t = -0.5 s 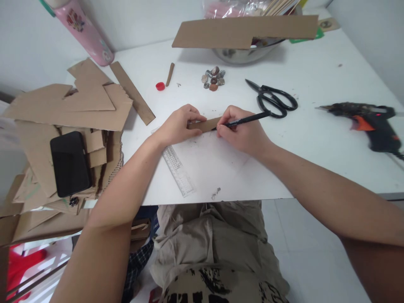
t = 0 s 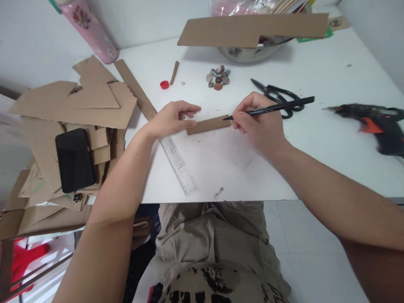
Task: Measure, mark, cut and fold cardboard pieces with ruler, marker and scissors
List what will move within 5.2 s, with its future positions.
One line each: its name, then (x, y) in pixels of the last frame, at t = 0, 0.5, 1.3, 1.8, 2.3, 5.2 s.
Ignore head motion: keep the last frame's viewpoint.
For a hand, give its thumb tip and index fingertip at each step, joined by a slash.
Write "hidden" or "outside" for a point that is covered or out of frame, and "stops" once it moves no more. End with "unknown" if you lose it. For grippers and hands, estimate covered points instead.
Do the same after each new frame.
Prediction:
small rectangular cardboard strip: (209, 125) (207, 124) (206, 125) (208, 125) (206, 125) (218, 117)
black marker pen: (269, 109) (234, 119) (231, 121) (250, 112) (241, 122) (249, 122)
left hand: (194, 125)/(200, 115) (197, 127)/(201, 123) (197, 127)/(201, 123) (194, 122)/(198, 116) (170, 162)/(179, 155) unknown
right hand: (220, 112)/(239, 117) (206, 129)/(214, 127) (203, 131)/(214, 128) (217, 102)/(225, 114) (220, 130)/(227, 124) (232, 135)/(238, 120)

